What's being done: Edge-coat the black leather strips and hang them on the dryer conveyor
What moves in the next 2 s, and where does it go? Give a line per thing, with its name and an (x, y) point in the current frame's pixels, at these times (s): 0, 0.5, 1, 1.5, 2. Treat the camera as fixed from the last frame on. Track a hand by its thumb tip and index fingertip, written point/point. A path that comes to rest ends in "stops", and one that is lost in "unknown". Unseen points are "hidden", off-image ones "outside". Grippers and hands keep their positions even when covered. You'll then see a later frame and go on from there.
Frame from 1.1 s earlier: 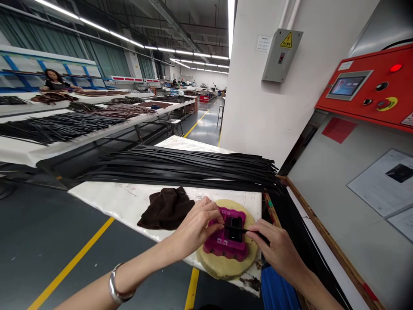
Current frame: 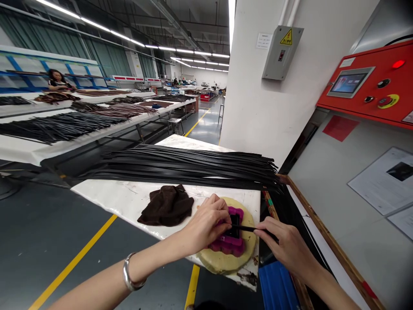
black leather strip: (253, 230) (252, 218) (256, 220) (257, 213) (250, 230)
left hand: (231, 225)/(230, 229) (237, 226)/(235, 229) (248, 228)/(246, 229) (229, 186)/(227, 195) (177, 205)/(187, 208)
right hand: (259, 230)/(254, 233) (263, 216)/(265, 224) (265, 211)/(268, 218) (265, 217)/(256, 216) (246, 227)/(239, 229)

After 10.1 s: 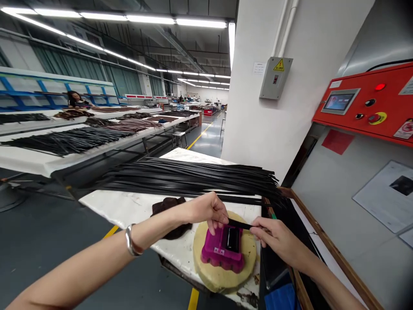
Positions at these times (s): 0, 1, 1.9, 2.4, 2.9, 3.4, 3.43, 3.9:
black leather strip: (247, 226) (238, 240) (250, 241) (246, 234) (256, 220) (249, 239) (248, 240) (238, 242)
left hand: (232, 224)/(226, 226) (221, 231)/(220, 239) (233, 235)/(232, 242) (238, 240)/(235, 242) (238, 217)/(238, 222) (196, 226)/(202, 218) (194, 227)/(200, 219) (186, 236)/(193, 229)
right hand: (253, 228)/(255, 240) (245, 241)/(240, 246) (258, 240)/(257, 249) (264, 226)/(258, 237) (261, 221)/(264, 233) (249, 238)/(246, 247) (248, 239)/(244, 247) (243, 242)/(238, 246)

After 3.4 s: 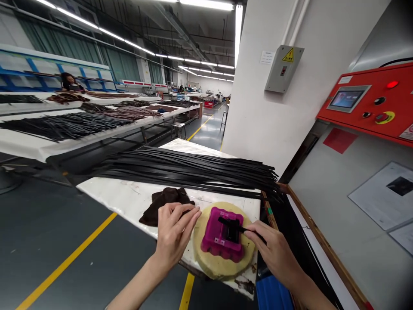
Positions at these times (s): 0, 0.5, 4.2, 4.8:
black leather strip: (248, 232) (237, 233) hidden hidden
left hand: (195, 217)/(201, 209) (186, 225)/(194, 219) unknown

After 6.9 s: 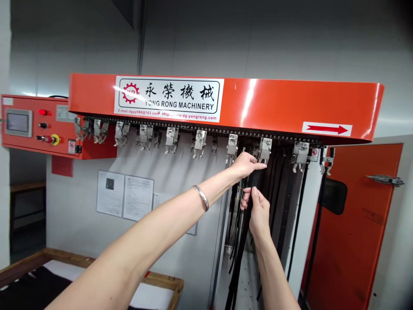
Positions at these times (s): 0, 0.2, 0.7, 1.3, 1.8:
black leather strip: (245, 231) (239, 247) hidden hidden hidden
left hand: (269, 166)/(251, 169) (265, 174)/(256, 174) outside unknown
right hand: (254, 187)/(245, 190) (250, 201)/(246, 197) (220, 274)/(248, 259) unknown

